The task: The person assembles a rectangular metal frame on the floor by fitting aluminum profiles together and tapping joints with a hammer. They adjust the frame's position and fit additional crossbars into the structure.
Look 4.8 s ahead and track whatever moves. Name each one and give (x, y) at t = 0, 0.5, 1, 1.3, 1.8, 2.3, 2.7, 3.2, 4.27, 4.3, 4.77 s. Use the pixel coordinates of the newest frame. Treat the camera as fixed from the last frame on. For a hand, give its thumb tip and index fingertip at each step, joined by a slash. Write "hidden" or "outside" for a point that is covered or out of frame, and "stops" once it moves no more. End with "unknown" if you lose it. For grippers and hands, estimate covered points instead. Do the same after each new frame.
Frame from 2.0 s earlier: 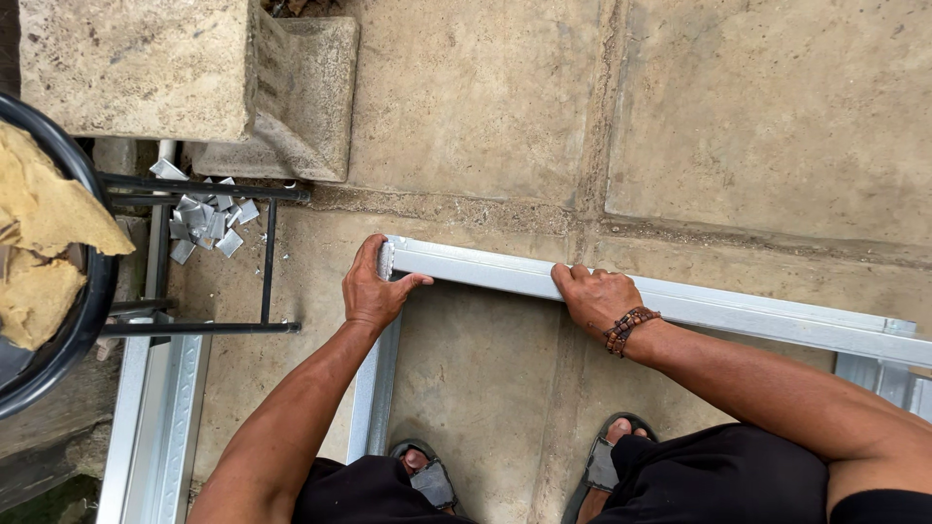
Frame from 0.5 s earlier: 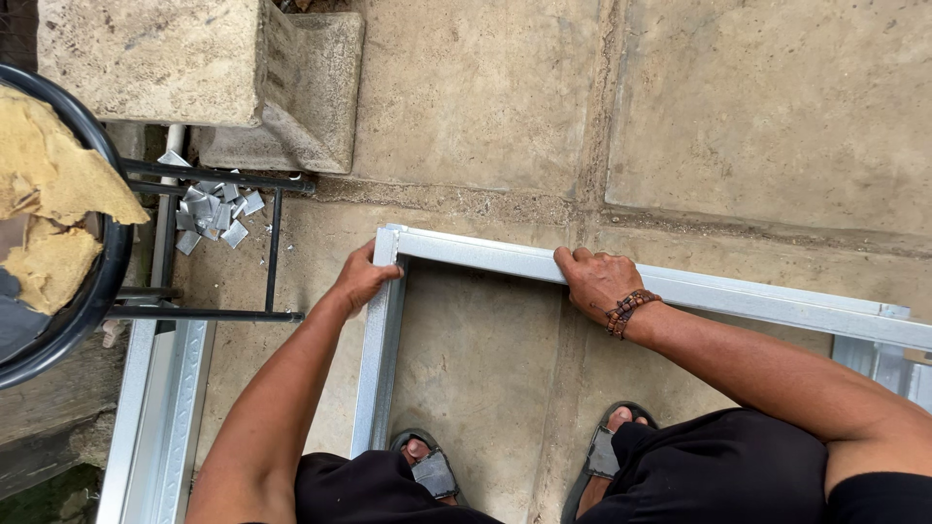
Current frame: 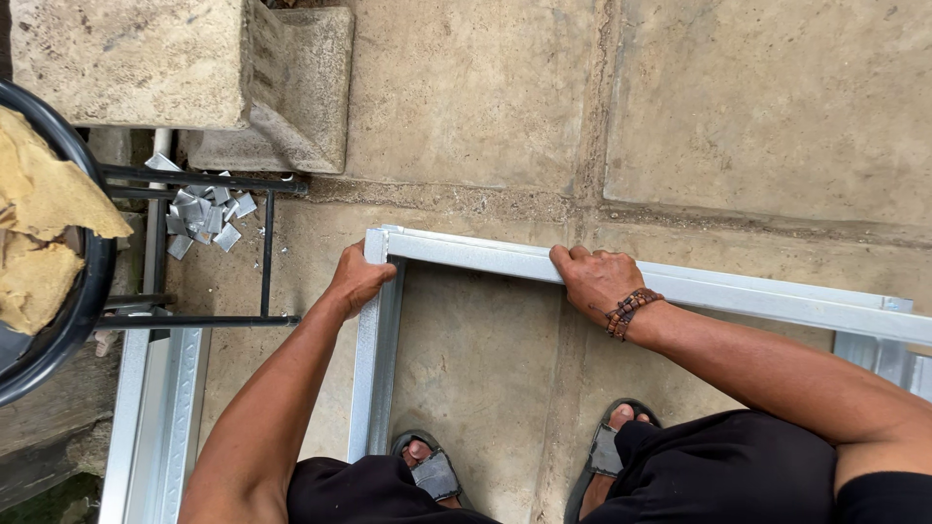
short metal crossbar profile: (670, 288) (674, 286) (667, 283) (665, 282) (668, 278) (679, 279) (666, 283) (656, 307) (641, 313) (643, 313) (662, 300)
left hand: (391, 270)/(395, 246) (394, 268)/(397, 248) (397, 267)/(397, 245) (397, 268)/(397, 245) (400, 268)/(399, 242) (410, 269)/(401, 242) (396, 225)/(398, 225) (387, 231)/(399, 235) (381, 220)/(390, 221) (381, 220)/(391, 221) (385, 211)/(394, 221)
right hand: (573, 271)/(566, 259) (572, 270)/(564, 258) (567, 267)/(562, 256) (557, 263)/(554, 255) (554, 260)/(552, 251) (556, 275)/(554, 254) (578, 296)/(588, 252) (576, 301)/(601, 277) (569, 300)/(590, 276) (569, 300)/(590, 275) (563, 292)/(590, 269)

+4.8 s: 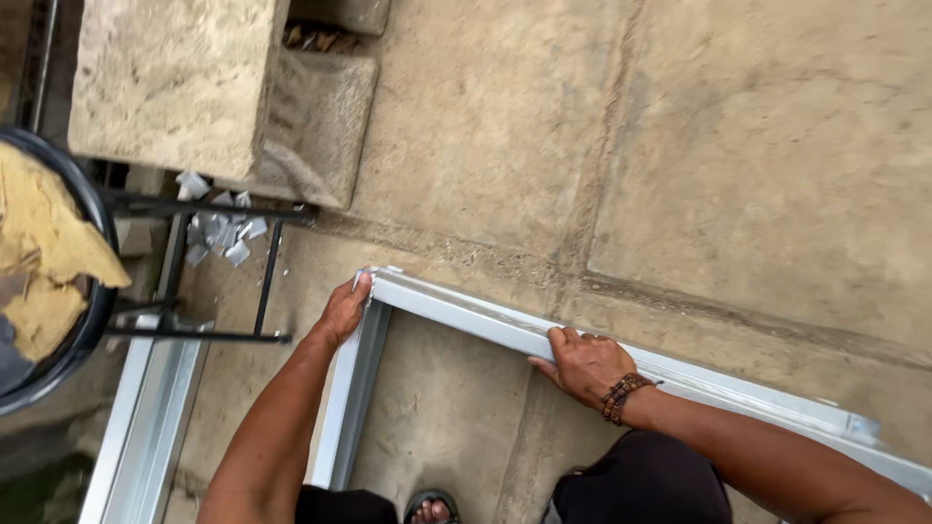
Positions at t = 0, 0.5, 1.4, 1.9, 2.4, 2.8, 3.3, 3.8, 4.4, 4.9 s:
short metal crossbar profile: (641, 370) (602, 369) outside stops
long metal profile: (333, 415) (339, 366) hidden hidden hidden hidden hidden hidden hidden hidden
left hand: (374, 259)/(386, 264) (371, 256)/(375, 283) (408, 277)/(400, 264) unknown
right hand: (527, 361)/(558, 340) (593, 407)/(627, 382) outside outside outside outside outside outside outside outside

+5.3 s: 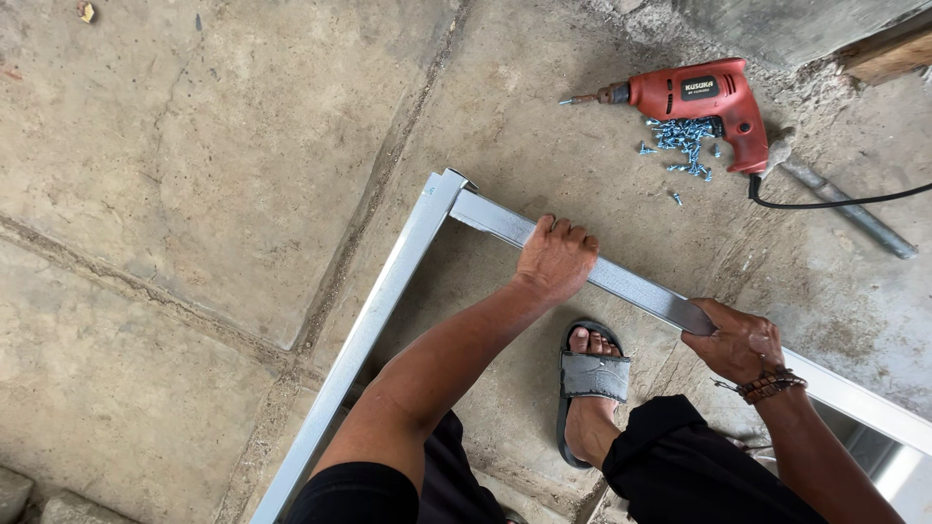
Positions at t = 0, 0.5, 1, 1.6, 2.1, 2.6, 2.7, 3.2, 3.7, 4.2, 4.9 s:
short metal crossbar profile: (344, 364) (429, 217) (429, 213) (427, 211) (426, 209) (427, 209) (429, 207) (429, 208) (432, 210) (433, 207) (425, 212)
long metal profile: (714, 326) (709, 322) (718, 322) (719, 325) (714, 321) (708, 313) (713, 314) (706, 316) (715, 321) (737, 323) (710, 310)
left hand: (579, 259)/(583, 241) (429, 256)/(402, 215) (411, 255)/(403, 222) (410, 255)/(402, 220) (410, 251)/(399, 215) (411, 252)/(401, 215) (411, 251)/(401, 214) (409, 253)/(402, 216) (408, 256)/(404, 217) (410, 251)/(404, 216) (400, 259)/(397, 222)
right hand: (676, 326)/(680, 296) (676, 321)/(680, 298) (690, 324)/(696, 300) (688, 322)/(694, 301) (684, 314)/(689, 297) (684, 313)/(688, 294) (688, 312)/(695, 291) (681, 314)/(688, 293) (691, 313)/(703, 301) (717, 313)/(726, 299) (674, 293)/(680, 277)

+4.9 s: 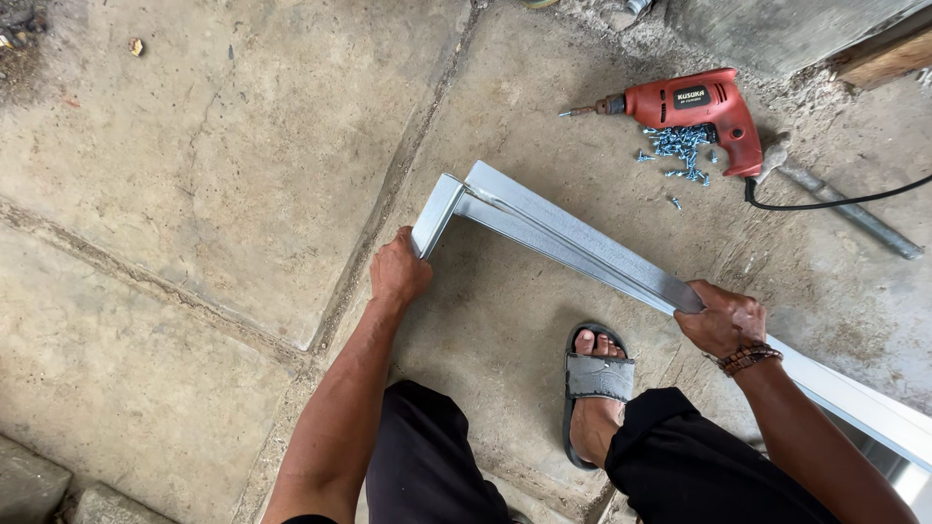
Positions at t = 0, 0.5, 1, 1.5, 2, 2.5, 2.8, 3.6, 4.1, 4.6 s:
short metal crossbar profile: (433, 218) (435, 228) (434, 230) (364, 339) (355, 361) (363, 361) (364, 364) (367, 377) (366, 368) (356, 386)
long metal profile: (706, 309) (697, 307) (690, 307) (659, 288) (469, 188) (476, 183) (467, 194) (496, 204) (486, 202) (469, 195)
left hand: (410, 264)/(407, 229) (413, 272)/(410, 238) (419, 277)/(413, 243) (425, 275)/(417, 240) (431, 274)/(424, 246) (434, 263)/(431, 251) (439, 265)/(433, 252) (448, 286)/(419, 250) (436, 286)/(419, 254) (424, 277)/(420, 260)
right hand: (670, 292)/(677, 277) (659, 295)/(665, 280) (653, 300)/(662, 282) (526, 248)/(545, 211) (468, 203)/(478, 178) (476, 196)/(480, 178) (467, 209)/(474, 183) (497, 221)/(495, 194) (488, 216)/(481, 190) (473, 214)/(473, 191)

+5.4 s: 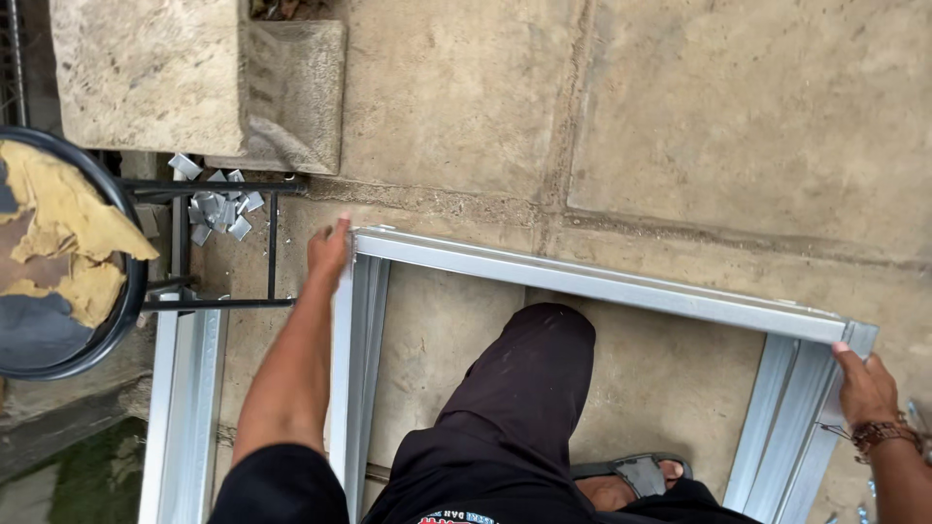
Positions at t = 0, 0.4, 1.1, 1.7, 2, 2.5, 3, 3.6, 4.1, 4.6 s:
short metal crossbar profile: (590, 284) (583, 283) (593, 291) (590, 295) (564, 288) (559, 291) (566, 294) (588, 291) (593, 299) (595, 294)
long metal profile: (341, 386) (341, 375) (347, 375) (346, 379) (336, 341) (340, 302) (339, 300) (347, 379) stops
long metal profile: (818, 444) (818, 440) (843, 402) (845, 428) (805, 462) (808, 474) (809, 473) (822, 437) (833, 411) (848, 364)
left hand: (358, 204)/(331, 214) (356, 205)/(368, 229) (400, 254)/(384, 243) (382, 229)/(377, 234) (370, 227)/(366, 237) (369, 230)/(368, 233) (367, 230)/(367, 236) (349, 211)/(364, 226) (378, 238)/(368, 248) (394, 252)/(357, 224)
right hand: (822, 317)/(836, 346) (840, 307)/(837, 351) (816, 314)/(846, 337) (818, 322)/(842, 353) (802, 324)/(815, 344) (801, 327)/(821, 347) (800, 330)/(816, 350) (832, 315)/(828, 356) (813, 325)/(830, 363) (801, 316)/(820, 329)

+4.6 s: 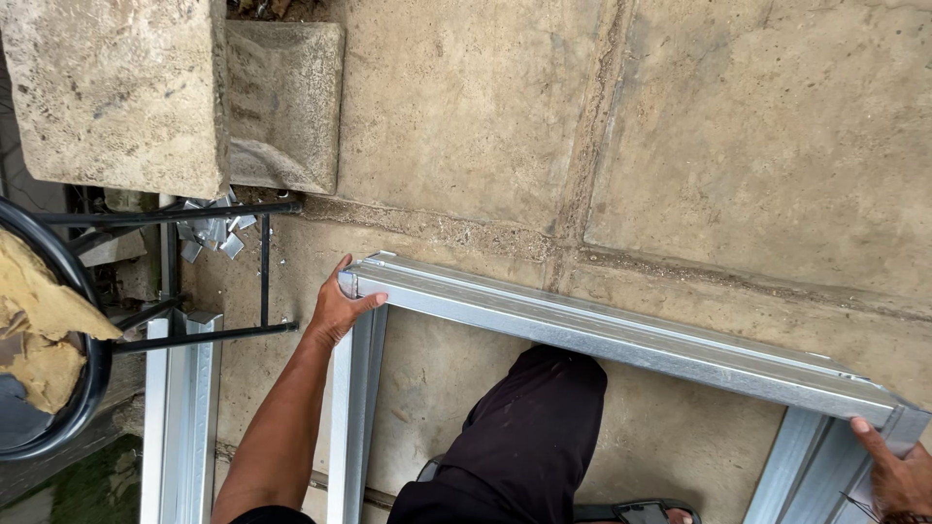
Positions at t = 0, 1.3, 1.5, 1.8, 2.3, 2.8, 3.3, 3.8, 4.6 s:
short metal crossbar profile: (612, 346) (582, 336) (580, 335) (622, 361) (731, 339) (749, 297) hidden hidden (812, 411)
long metal profile: (339, 429) (340, 373) (341, 354) hidden hidden hidden hidden hidden hidden
long metal profile: (891, 444) outside outside outside outside outside outside outside outside
left hand: (394, 291)/(355, 252) (392, 293)/(355, 253) (395, 290)/(329, 250) (469, 316)/(409, 249) (707, 419)/(725, 324) (710, 365)/(718, 316) (911, 483)/outside (903, 451)/outside (919, 480)/(921, 391)
right hand: (841, 386)/(859, 396) (840, 425)/(853, 413) (842, 458)/(860, 432) (809, 505)/(854, 467) outside outside outside outside outside

